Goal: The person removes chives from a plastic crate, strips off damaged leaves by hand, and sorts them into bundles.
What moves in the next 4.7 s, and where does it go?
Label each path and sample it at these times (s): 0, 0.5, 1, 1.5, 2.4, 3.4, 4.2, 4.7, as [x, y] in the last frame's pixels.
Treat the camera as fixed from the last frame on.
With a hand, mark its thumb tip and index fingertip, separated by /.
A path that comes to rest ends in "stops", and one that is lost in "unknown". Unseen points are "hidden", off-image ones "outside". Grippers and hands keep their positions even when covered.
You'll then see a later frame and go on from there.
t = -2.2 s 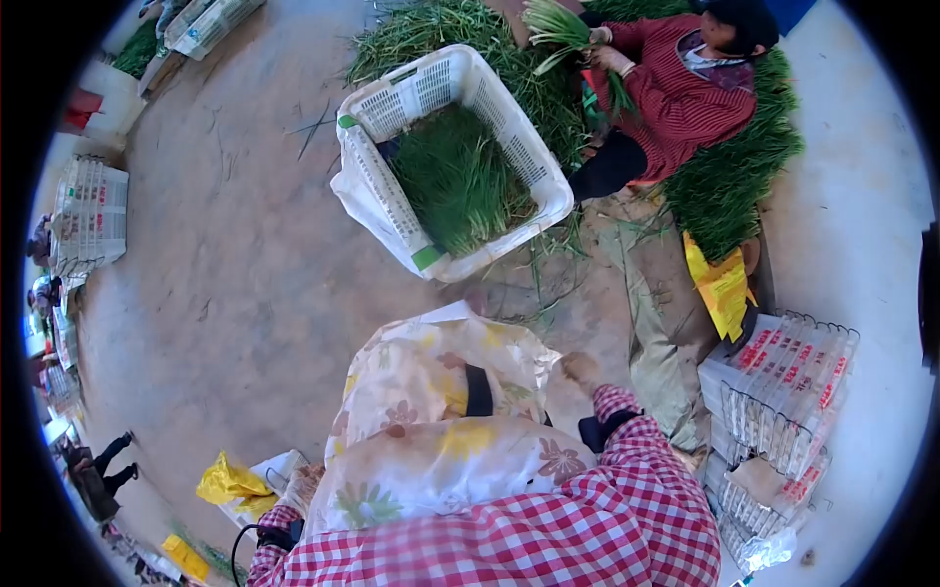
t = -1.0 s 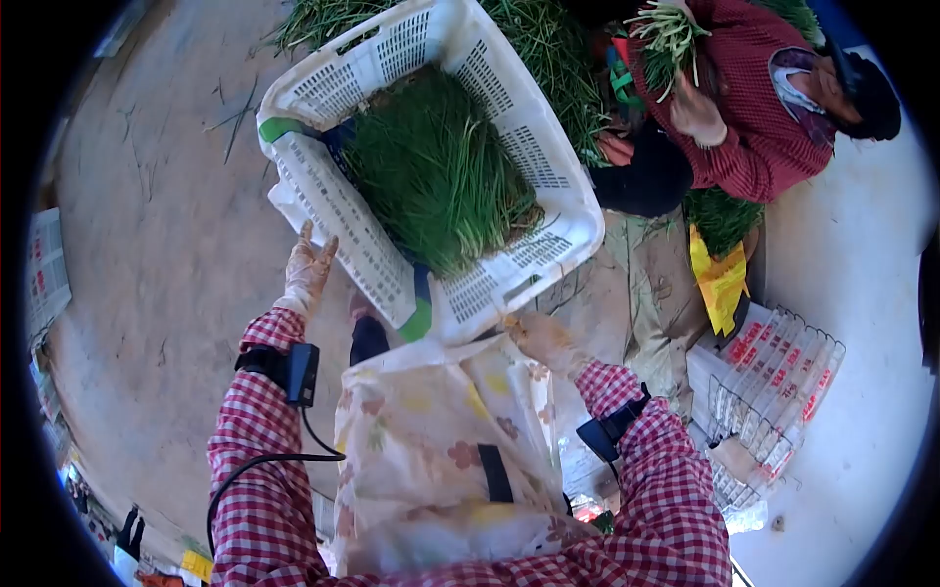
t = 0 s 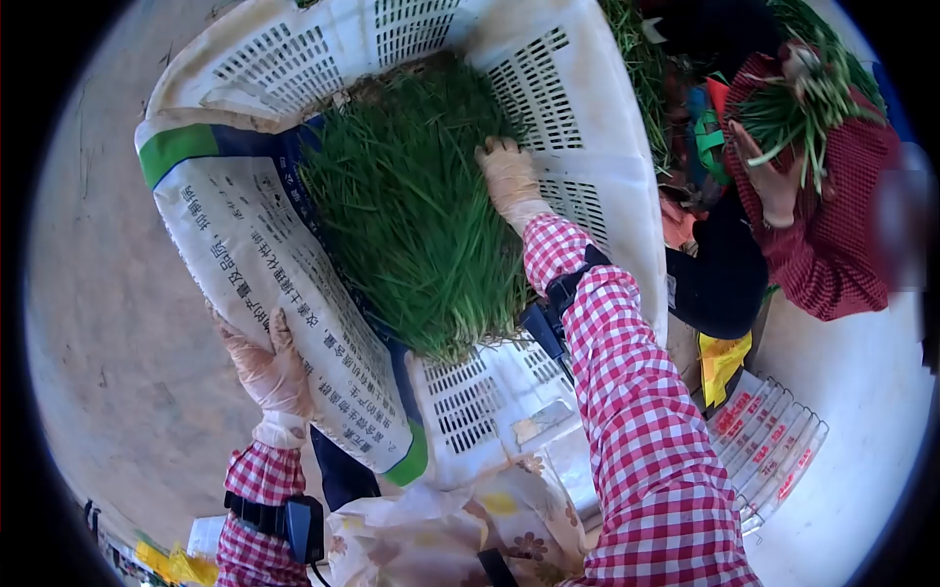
left hand: [275, 314]/[217, 300] [271, 318]/[218, 301] [259, 322]/[195, 313] [260, 318]/[198, 309] [261, 319]/[208, 305] [266, 317]/[208, 304] [496, 313]/[488, 322] [473, 325]/[480, 320]
right hand: [492, 167]/[481, 151] [498, 168]/[496, 163] [545, 113]/[554, 112] [474, 324]/[492, 313] [442, 328]/[483, 314] [483, 326]/[486, 319] [496, 327]/[506, 317] [533, 333]/[539, 326]

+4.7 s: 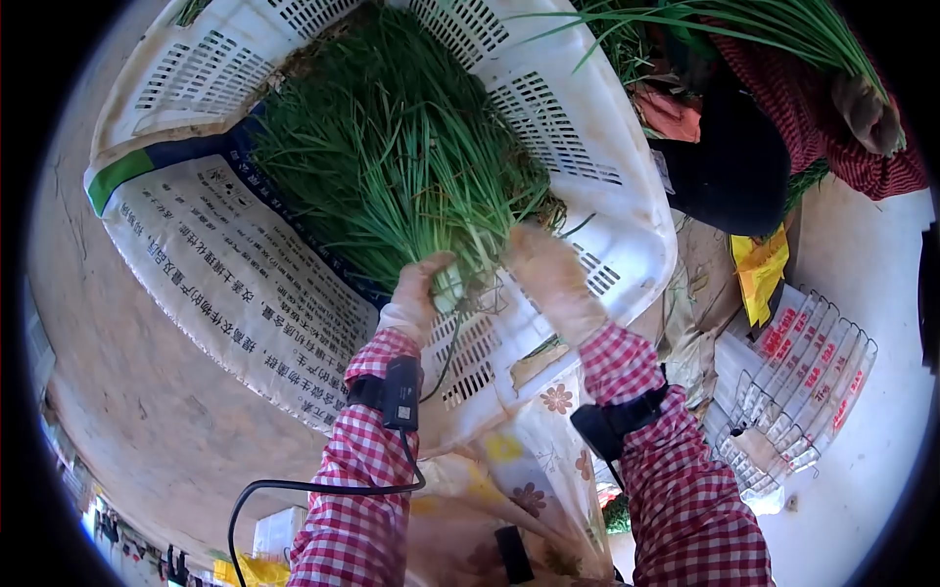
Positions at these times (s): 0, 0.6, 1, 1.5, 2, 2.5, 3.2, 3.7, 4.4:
bunch of green chives: [411, 213] [421, 206] [418, 212] [424, 211] [411, 215] [420, 215] [420, 212] [415, 216] [381, 227]
left hand: [443, 258]/[452, 252] [458, 261]/[458, 257] [442, 262]/[453, 261] [442, 266]/[452, 264] [431, 271]/[436, 270] [437, 263]/[448, 265] [441, 264]/[450, 262] [437, 266]/[443, 267] [383, 281]/[401, 279]
right hand: [512, 255]/[521, 246] [456, 293]/[462, 290] [512, 220]/[500, 241] [456, 256]/[459, 270] [490, 259]/[493, 278] [456, 261]/[450, 271] [457, 264]/[452, 274] [460, 284]/[469, 283] [500, 265]/[502, 262]

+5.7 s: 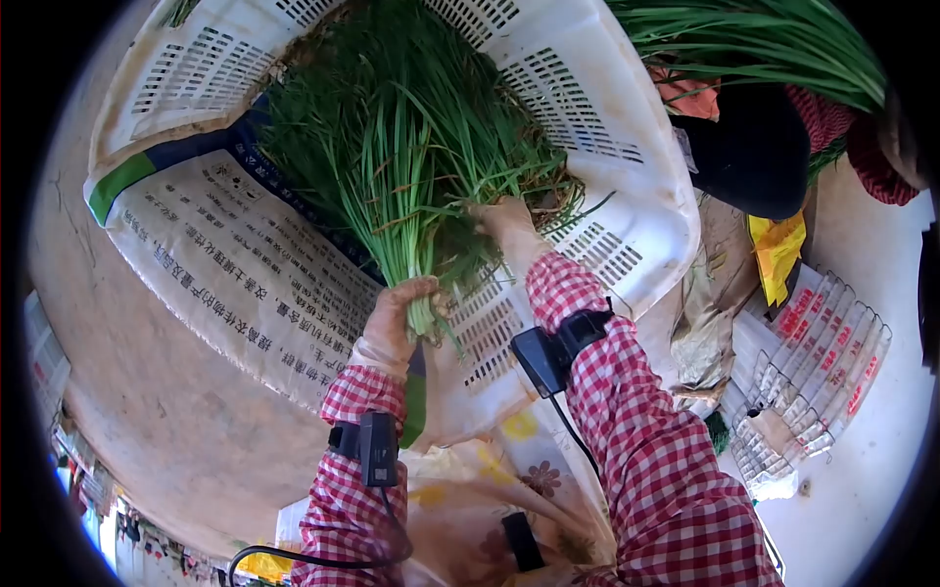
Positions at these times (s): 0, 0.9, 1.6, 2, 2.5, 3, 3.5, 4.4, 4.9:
bunch of green chives: [399, 220] [380, 218] [279, 287] hidden hidden outside hidden hidden hidden
left hand: [426, 284]/[435, 285] [409, 272]/[418, 270] [292, 451]/[319, 470] outside outside outside unknown
right hand: [468, 209]/[479, 211] [452, 259]/[454, 194] [429, 230]/[452, 171] [468, 253]/[482, 201] [588, 479]/[601, 436] unknown

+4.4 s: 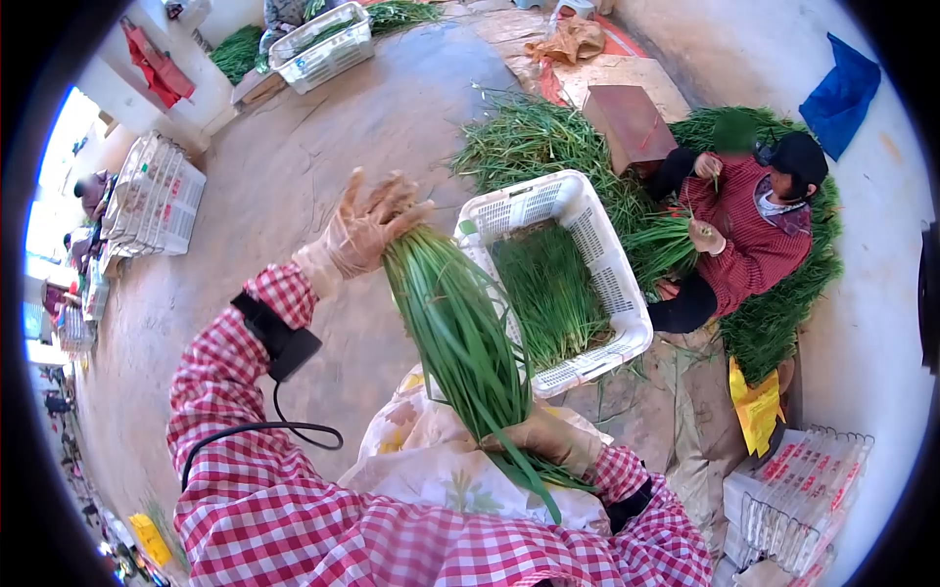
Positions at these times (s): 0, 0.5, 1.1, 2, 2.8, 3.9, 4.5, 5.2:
bunch of green chives: [458, 330] [472, 355] [464, 388] [407, 548] [463, 578] outside outside outside
left hand: [402, 240]/[429, 203] [411, 344]/[478, 347] [412, 431]/[438, 419] [349, 563]/[369, 551] [420, 574]/[421, 565] outside outside outside
right hand: [484, 445]/[471, 415] [469, 424]/[460, 410] [463, 501]/[448, 444] outside outside outside outside outside

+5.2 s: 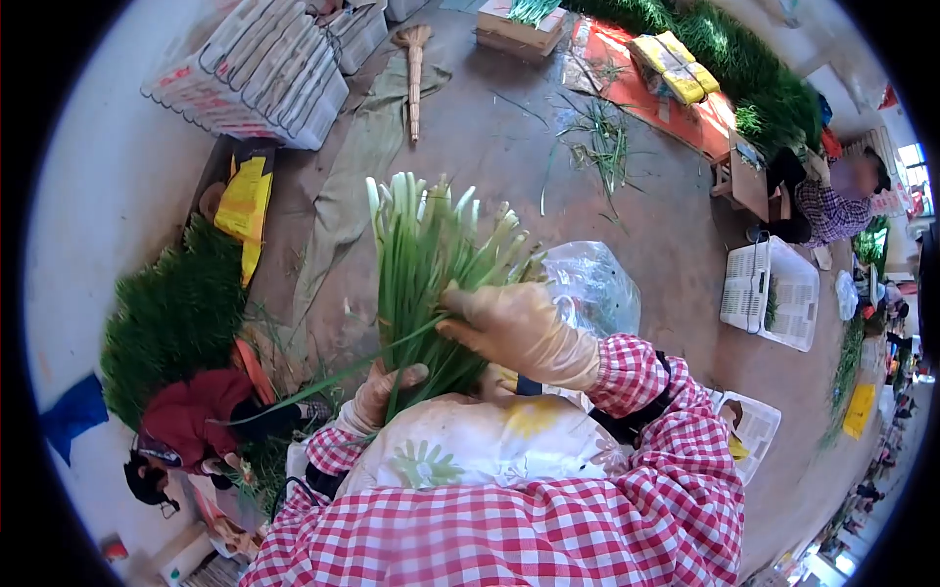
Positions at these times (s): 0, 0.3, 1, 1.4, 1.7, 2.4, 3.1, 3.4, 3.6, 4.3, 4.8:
bunch of green chives: [433, 286] [419, 224] [403, 85] [494, 44] [556, 50] [564, 9] [597, 16] [608, 24] [620, 17] outside outside
left hand: [415, 371]/[430, 347] [385, 291]/[414, 283] [362, 113]/[390, 121] [459, 48]/[483, 67] [532, 50]/[544, 71] outside/[547, 14] outside/[568, 16] [578, 6]/[581, 22] [595, 0]/[596, 17] outside outside
right hand: [452, 340]/[442, 284] [473, 162]/[482, 159] [426, 41]/[451, 39] [522, 19]/[520, 37] [622, 8]/[618, 17] outside [679, 17]/[676, 19] [697, 21]/[698, 23] [667, 5]/[666, 9] outside [696, 0]/[699, 1]

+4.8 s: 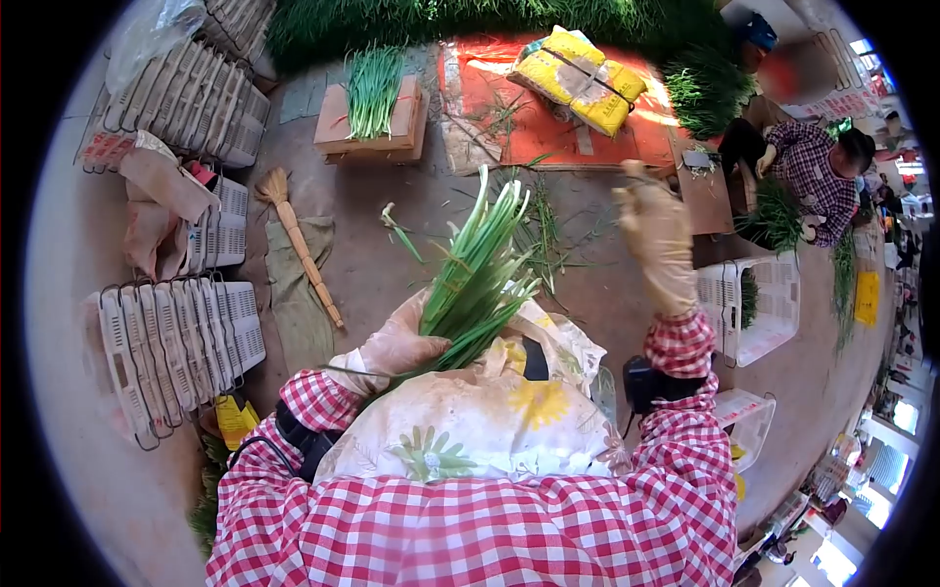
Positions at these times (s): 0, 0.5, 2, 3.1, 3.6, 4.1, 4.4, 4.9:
bunch of green chives: [473, 286] [485, 283] [484, 268] [472, 253] [472, 271] [481, 281] [467, 284] [483, 264]
left hand: [454, 344]/[466, 286] [464, 343]/[479, 296] [468, 334]/[476, 267] [446, 332]/[460, 273] [416, 330]/[450, 271] [431, 367]/[448, 282] [404, 365]/[432, 308] [425, 366]/[442, 283]
right hand: [617, 192]/[625, 171] [554, 236]/[519, 250] [484, 261]/[498, 269] [446, 302]/[464, 279] [684, 304]/[662, 303] [550, 304]/[547, 298] [748, 232]/[725, 219] [512, 240]/[471, 250]

